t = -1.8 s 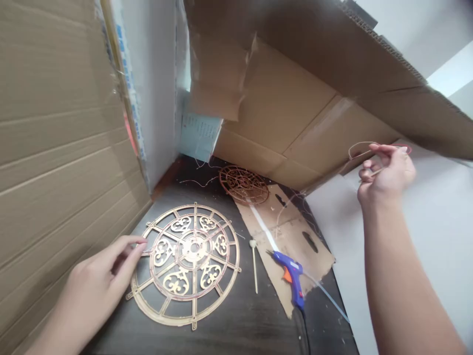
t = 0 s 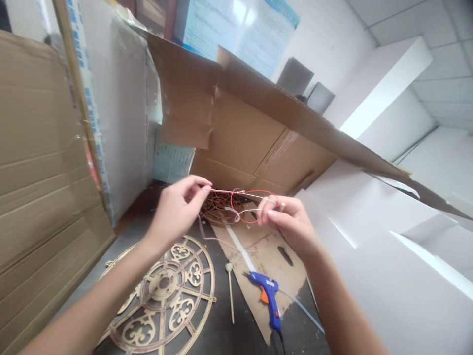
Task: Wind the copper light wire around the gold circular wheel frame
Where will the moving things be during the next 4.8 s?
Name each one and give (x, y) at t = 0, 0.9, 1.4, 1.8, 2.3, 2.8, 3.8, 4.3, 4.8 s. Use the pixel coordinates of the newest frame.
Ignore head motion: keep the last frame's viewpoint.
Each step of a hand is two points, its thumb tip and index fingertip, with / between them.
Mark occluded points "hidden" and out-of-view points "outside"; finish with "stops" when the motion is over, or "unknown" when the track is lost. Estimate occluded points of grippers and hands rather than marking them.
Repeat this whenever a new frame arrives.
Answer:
thin copper light wire: (236, 194) (208, 244) (216, 233) (208, 237) (140, 294) (147, 287) (124, 334) outside (189, 264)
left hand: (213, 188)/(212, 190) (182, 242)/(180, 248) (141, 267)/(138, 271) (126, 285)/(131, 282) (146, 291)/(153, 298) (145, 282)/(142, 310) unknown
right hand: (265, 212)/(265, 226) (238, 243)/(235, 261) (276, 211)/(276, 220) (268, 201)/(266, 211) (140, 303)/(131, 300) (154, 285)/(143, 296) unknown

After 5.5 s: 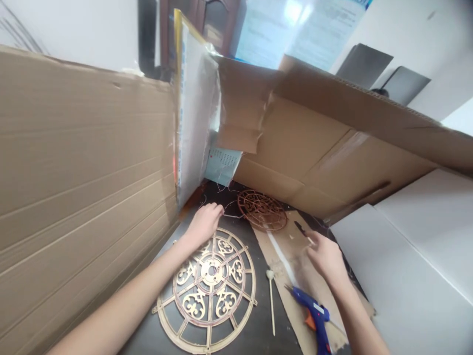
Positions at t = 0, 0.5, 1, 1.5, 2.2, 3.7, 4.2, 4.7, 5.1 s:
thin copper light wire: (228, 212) (221, 209) (224, 259) (227, 263) hidden hidden hidden hidden hidden
thin copper light wire: hidden hidden (228, 206) (228, 206) (228, 204) (219, 233) (219, 274) (235, 334) (205, 332)
small wooden stick: hidden hidden hidden hidden hidden hidden hidden (271, 305) (258, 288)
left hand: (224, 213)/(222, 215) (214, 215)/(215, 209) (223, 243)/(223, 239) (235, 247)/(234, 246) (229, 211)/(224, 206) (227, 187)/(234, 190) (227, 214)/(226, 209) outside (218, 347)/outside
right hand: (306, 245)/(302, 235) (319, 216)/(325, 217) (225, 271)/(220, 263) (230, 267)/(222, 267) (307, 235)/(305, 235) outside unknown

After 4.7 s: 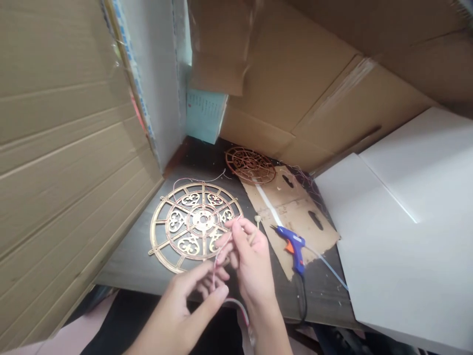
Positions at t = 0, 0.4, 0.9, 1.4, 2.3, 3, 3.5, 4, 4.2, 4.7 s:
thin copper light wire: (217, 261) (188, 264) (174, 226) (175, 240) (177, 228) (229, 216) (229, 211) (252, 127) (230, 178) (246, 185)
small wooden stick: (251, 238) (240, 227) (215, 234) (210, 232) hidden (236, 234) (252, 213) (328, 49) (247, 180) (245, 212)
left hand: (225, 283)/(226, 287) (203, 273)/(204, 289) (175, 217)/(177, 219) (174, 235)/(175, 247) (174, 242)/(177, 238) (157, 270)/(165, 258) (159, 271)/(160, 266) (193, 281)/(197, 275) (191, 280)/(197, 275) (188, 265)/(189, 263)
right hand: (233, 221)/(224, 229) (223, 211)/(216, 217) (187, 229)/(190, 247) (178, 240)/(180, 246) (175, 220)/(178, 236) (215, 231)/(214, 235) (233, 209)/(233, 214) (287, 84)/(283, 101) (243, 181)/(241, 186) (237, 209)/(235, 211)

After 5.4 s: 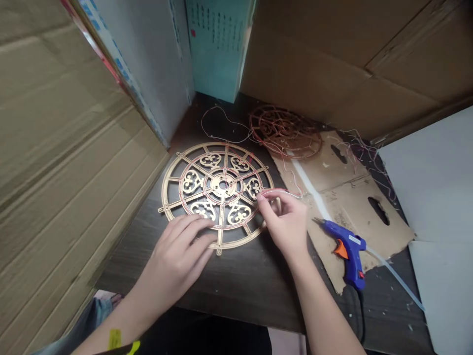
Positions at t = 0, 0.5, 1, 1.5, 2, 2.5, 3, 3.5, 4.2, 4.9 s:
gold circular wheel frame: (223, 185) (224, 184) (222, 189) (222, 187) (220, 187) (221, 187) (215, 192) (216, 193) (212, 209) (216, 210)
thin copper light wire: (285, 158) (287, 152) (277, 164) (279, 157) (281, 158) (283, 157) (281, 156) (284, 156) (268, 162) (247, 149)
small wooden stick: (278, 204) (284, 199) (271, 207) (274, 205) (279, 208) (285, 202) (296, 199) (300, 195) (283, 204) (257, 154)
right hand: (260, 197)/(258, 200) (264, 191)/(263, 195) (255, 200)/(254, 204) (262, 199)/(260, 207) (262, 198)/(261, 201) (270, 191)/(262, 199) (278, 186)/(274, 191) (288, 184)/(280, 187) (269, 195)/(261, 199) (259, 156)/(258, 167)

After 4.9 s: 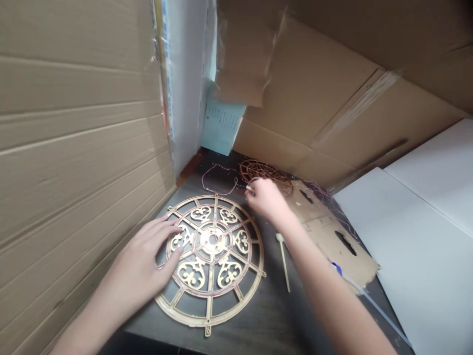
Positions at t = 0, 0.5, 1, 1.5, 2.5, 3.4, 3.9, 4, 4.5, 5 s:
gold circular wheel frame: (213, 240) (212, 240) (211, 249) (212, 244) (212, 248) (211, 250) (218, 279) (217, 294) (222, 288) (240, 283)
thin copper light wire: (242, 185) (248, 180) (252, 186) (256, 183) (252, 189) (252, 186) stops
small wooden stick: (250, 189) (259, 198) (258, 223) (270, 214) (257, 220) (260, 218) (258, 220) (254, 222) (256, 220) (261, 220)
left hand: (182, 246)/(182, 232) (182, 251)/(181, 236) (184, 241)/(175, 228) (199, 263)/(199, 219) (193, 252)/(189, 228) (194, 208)/(201, 206) (197, 227)/(202, 218) (203, 232)/(201, 225) (226, 231)/(228, 226) (241, 216)/(237, 227)
right hand: (251, 192)/(251, 199) (253, 194)/(250, 201) (247, 212)/(248, 221) (262, 206)/(260, 220) (247, 215)/(245, 215) (253, 214)/(249, 214) (249, 216)/(243, 217) (247, 216)/(242, 218) (245, 219)/(243, 217) (248, 216)/(248, 218)

